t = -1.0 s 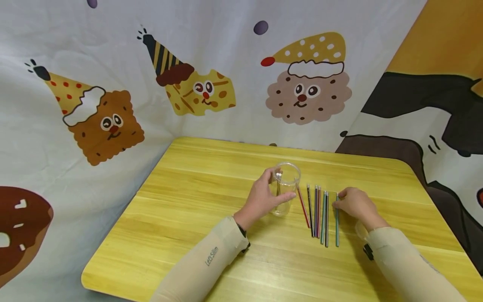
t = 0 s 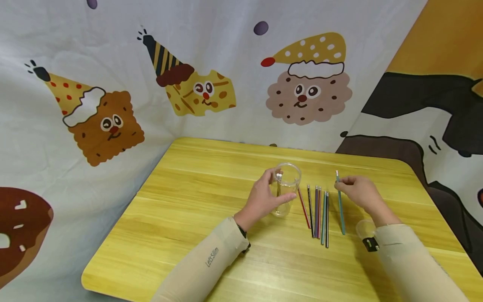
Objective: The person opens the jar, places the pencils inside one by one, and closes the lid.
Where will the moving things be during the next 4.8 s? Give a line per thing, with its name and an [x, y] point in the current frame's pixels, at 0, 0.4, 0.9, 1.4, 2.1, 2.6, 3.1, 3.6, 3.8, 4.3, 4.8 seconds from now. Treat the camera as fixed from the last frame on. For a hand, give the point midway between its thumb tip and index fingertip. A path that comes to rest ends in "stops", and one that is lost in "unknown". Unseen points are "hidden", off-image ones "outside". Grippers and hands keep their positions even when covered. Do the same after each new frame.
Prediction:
teal pencil: [340, 203] [337, 194] [339, 189] [340, 182] [338, 166] [338, 152] [315, 160] [298, 173] [293, 177] [288, 184] [284, 190]
right hand: [339, 183] [340, 177] [344, 174] [345, 169] [347, 158] [351, 145] [325, 154] [304, 164] [300, 167] [291, 176] [287, 182]

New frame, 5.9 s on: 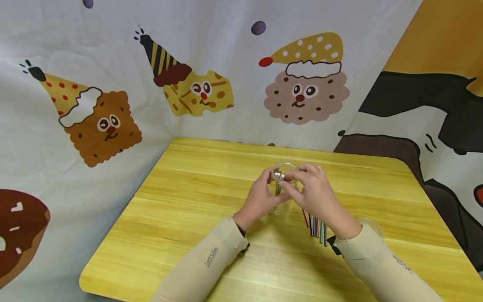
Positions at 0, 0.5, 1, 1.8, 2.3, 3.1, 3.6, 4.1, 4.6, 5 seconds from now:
black pencil: [326, 234] [326, 234] [326, 234] [326, 234] [327, 221] [334, 222] [335, 223] [338, 210] [338, 184] [341, 175]
right hand: [284, 182] [306, 167] [337, 169] [330, 204] [330, 207] [337, 203] [336, 202] [338, 190] [342, 173] [343, 166]

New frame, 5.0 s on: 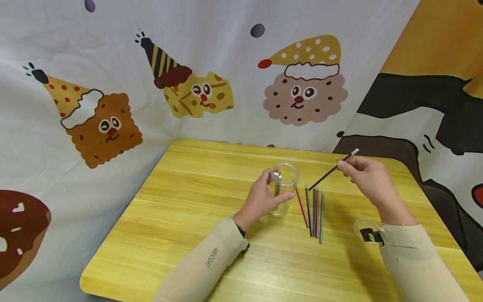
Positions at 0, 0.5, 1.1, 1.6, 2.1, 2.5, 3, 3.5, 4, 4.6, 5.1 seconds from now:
clear plastic jar: [283, 189] [283, 189] [283, 187] [279, 178] stops
black pencil: [333, 170] [333, 162] [338, 151] [332, 142] [307, 144] [292, 152] [283, 162] [281, 165] [278, 171] [276, 175] [275, 176]
left hand: [288, 180] [288, 180] [288, 179] [283, 170] stops
right hand: [341, 167] [344, 160] [349, 147] [345, 136] [316, 140] [299, 147] [290, 156] [287, 158] [282, 160] [277, 166] [277, 167]

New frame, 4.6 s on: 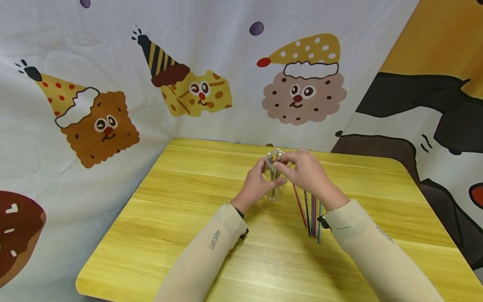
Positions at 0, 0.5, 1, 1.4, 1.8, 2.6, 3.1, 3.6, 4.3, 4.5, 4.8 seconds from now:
right hand: [276, 166] [276, 166] [276, 166] [281, 160] [298, 156] [314, 178] [317, 185] [319, 188] [321, 193] [322, 193] [324, 196]

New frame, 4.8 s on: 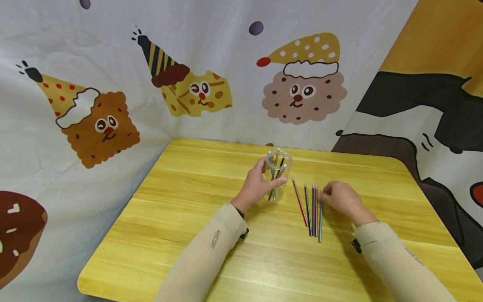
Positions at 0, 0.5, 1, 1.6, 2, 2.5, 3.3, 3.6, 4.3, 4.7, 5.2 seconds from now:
teal pencil: [321, 216] [321, 216] [321, 216] [334, 219] [333, 219] [334, 215] [332, 203] [332, 201] [335, 183] [333, 168] [334, 154]
right hand: [324, 196] [325, 197] [326, 198] [328, 198] [327, 198] [328, 198] [326, 182] [326, 180] [335, 167] [341, 159] [349, 149]

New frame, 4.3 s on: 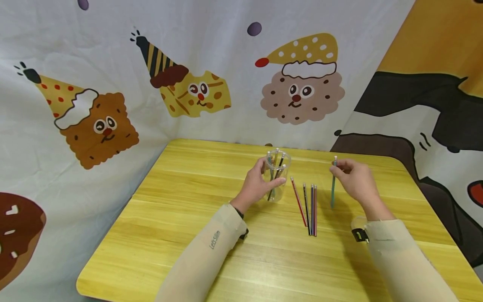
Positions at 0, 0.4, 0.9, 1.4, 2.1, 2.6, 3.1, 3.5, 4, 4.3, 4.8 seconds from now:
teal pencil: [334, 183] [331, 168] [333, 153] [333, 147] [312, 147] [304, 151] [293, 158] [287, 163] [285, 166] [284, 167] [282, 170]
right hand: [334, 166] [339, 159] [347, 149] [349, 141] [326, 141] [316, 144] [305, 149] [298, 153] [293, 156] [292, 159] [291, 164]

